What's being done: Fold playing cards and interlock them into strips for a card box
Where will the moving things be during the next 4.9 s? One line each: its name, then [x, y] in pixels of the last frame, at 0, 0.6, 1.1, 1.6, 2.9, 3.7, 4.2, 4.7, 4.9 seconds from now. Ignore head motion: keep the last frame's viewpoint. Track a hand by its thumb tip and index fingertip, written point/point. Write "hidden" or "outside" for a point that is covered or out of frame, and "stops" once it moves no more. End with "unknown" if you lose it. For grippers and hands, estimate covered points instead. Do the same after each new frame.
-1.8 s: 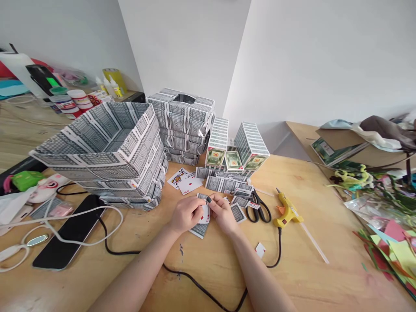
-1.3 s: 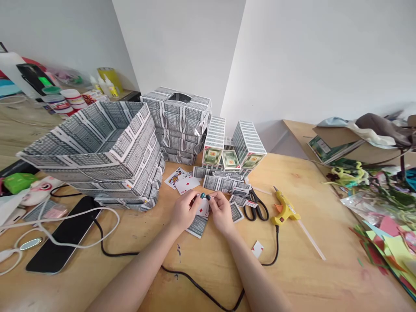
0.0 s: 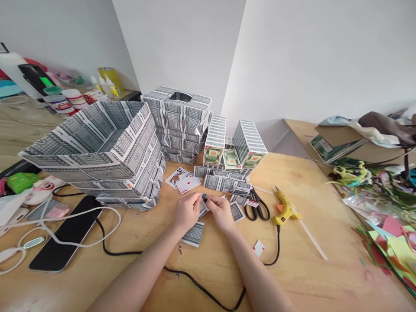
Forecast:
folded playing card with patterned back: [203, 207] [198, 206] [197, 206] [202, 191] [203, 195] [201, 199] [199, 202] [200, 204] [198, 206]
left hand: [200, 198]/[204, 198] [200, 193]/[203, 196] [199, 192]/[202, 193] [203, 197]/[200, 183] [199, 192]/[199, 196] [196, 192]/[199, 191] [192, 195]/[196, 197] [195, 195]/[199, 195] [194, 196]/[196, 198]
right hand: [205, 201]/[199, 201] [204, 208]/[197, 199] [201, 203]/[200, 209] [210, 197]/[214, 197] [209, 197]/[209, 202] [205, 199]/[208, 199] [203, 202]/[203, 200] stops

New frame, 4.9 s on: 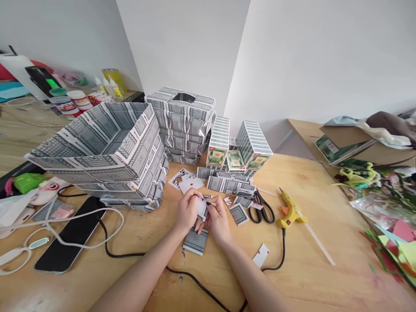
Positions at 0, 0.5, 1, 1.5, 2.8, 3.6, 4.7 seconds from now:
folded playing card with patterned back: [202, 208] [204, 211] [203, 212] [205, 212] [206, 197] [205, 203] [217, 196]
left hand: [197, 198]/[200, 200] [203, 197]/[203, 202] [202, 201]/[204, 196] [205, 201]/[207, 197] [204, 198]/[205, 186] [199, 195]/[206, 190] [208, 208]/[209, 203]
right hand: [206, 204]/[209, 204] [210, 200]/[207, 203] [207, 205]/[204, 209] [207, 207]/[204, 212] [209, 202]/[209, 197] [210, 203]/[208, 204] [224, 196]/[220, 188]

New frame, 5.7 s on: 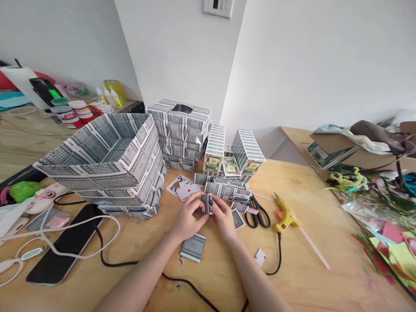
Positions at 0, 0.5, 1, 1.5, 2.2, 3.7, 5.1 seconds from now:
folded playing card with patterned back: hidden hidden hidden [199, 218] [197, 233] stops
left hand: [205, 213]/[204, 214] [209, 216]/[206, 196] [209, 219]/[210, 196] [199, 199]/[202, 191] [203, 208]/[203, 190] [208, 216]/[211, 196] [197, 200]/[198, 193]
right hand: [211, 204]/[209, 195] [211, 204]/[209, 198] [210, 207]/[207, 199] [204, 213]/[212, 193] [218, 198]/[212, 194] [213, 202]/[214, 210] [201, 213]/[204, 207]

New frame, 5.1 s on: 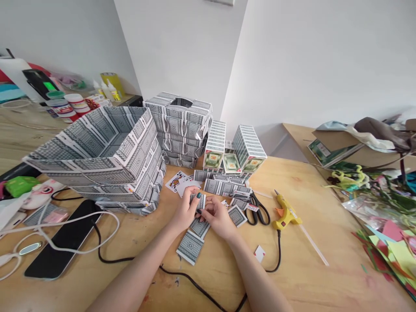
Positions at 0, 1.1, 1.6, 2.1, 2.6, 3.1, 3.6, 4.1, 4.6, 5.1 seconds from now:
pair of playing cards with red diamond face: [188, 185] [188, 185] [188, 185] [188, 185] [188, 185] [188, 185] [190, 186] [190, 186] [187, 184] [202, 193]
left hand: [197, 197]/[198, 190] [201, 196]/[196, 205] [201, 199]/[197, 208] [198, 199]/[194, 211] [203, 196]/[202, 211] [193, 195]/[191, 201] [189, 194]/[187, 181] [190, 195]/[186, 179] [184, 193]/[183, 178] [196, 201]/[199, 188]
right hand: [201, 210]/[203, 204] [197, 215]/[202, 215] [202, 207]/[205, 210] [201, 207]/[206, 210] [209, 201]/[206, 210] [202, 207]/[204, 197] [210, 202]/[209, 198] [208, 205]/[206, 202] [209, 205]/[206, 202] [215, 199]/[222, 187]

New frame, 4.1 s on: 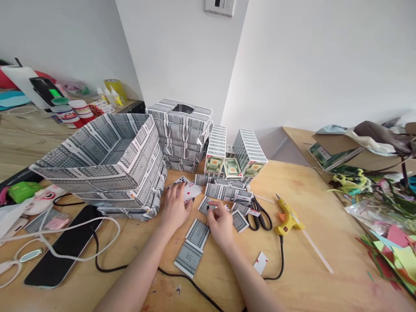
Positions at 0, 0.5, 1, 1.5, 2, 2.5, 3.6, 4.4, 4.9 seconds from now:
pair of playing cards with red diamond face: [191, 191] [188, 189] [204, 198] [205, 198] [203, 198] [203, 196] [208, 202] stops
left hand: [191, 199]/[187, 183] [185, 198]/[184, 183] [198, 206]/[201, 193] [202, 205]/[201, 190] [201, 204]/[196, 187] [200, 203]/[194, 188] [199, 202]/[199, 199] stops
right hand: [210, 209]/[207, 206] [211, 210]/[207, 207] [217, 204]/[223, 191] [217, 201]/[216, 201] [213, 204]/[212, 206] [211, 205]/[214, 200] [216, 201]/[214, 207] [212, 203]/[211, 203] [211, 204]/[208, 204]

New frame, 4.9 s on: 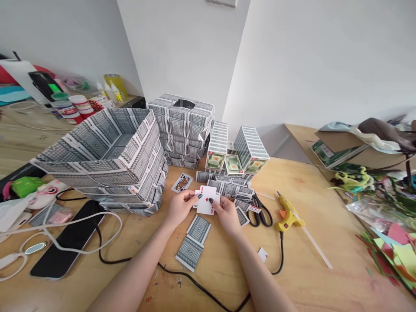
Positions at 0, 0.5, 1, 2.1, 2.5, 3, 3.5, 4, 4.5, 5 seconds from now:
left hand: [199, 196]/[199, 197] [199, 197]/[200, 196] [201, 198]/[201, 197] [197, 199]/[199, 200] [203, 202]/[205, 202] [206, 201]/[204, 205] [204, 198]/[204, 202] [201, 198]/[198, 207] [201, 198]/[199, 211] [199, 198]/[197, 207]
right hand: [212, 200]/[209, 200] [212, 201]/[209, 201] [211, 202]/[209, 200] [213, 202]/[211, 201] [211, 202]/[210, 199] [212, 203]/[210, 199] [211, 202]/[210, 198] [209, 204]/[207, 203] [208, 206]/[209, 205] [205, 208]/[206, 206]

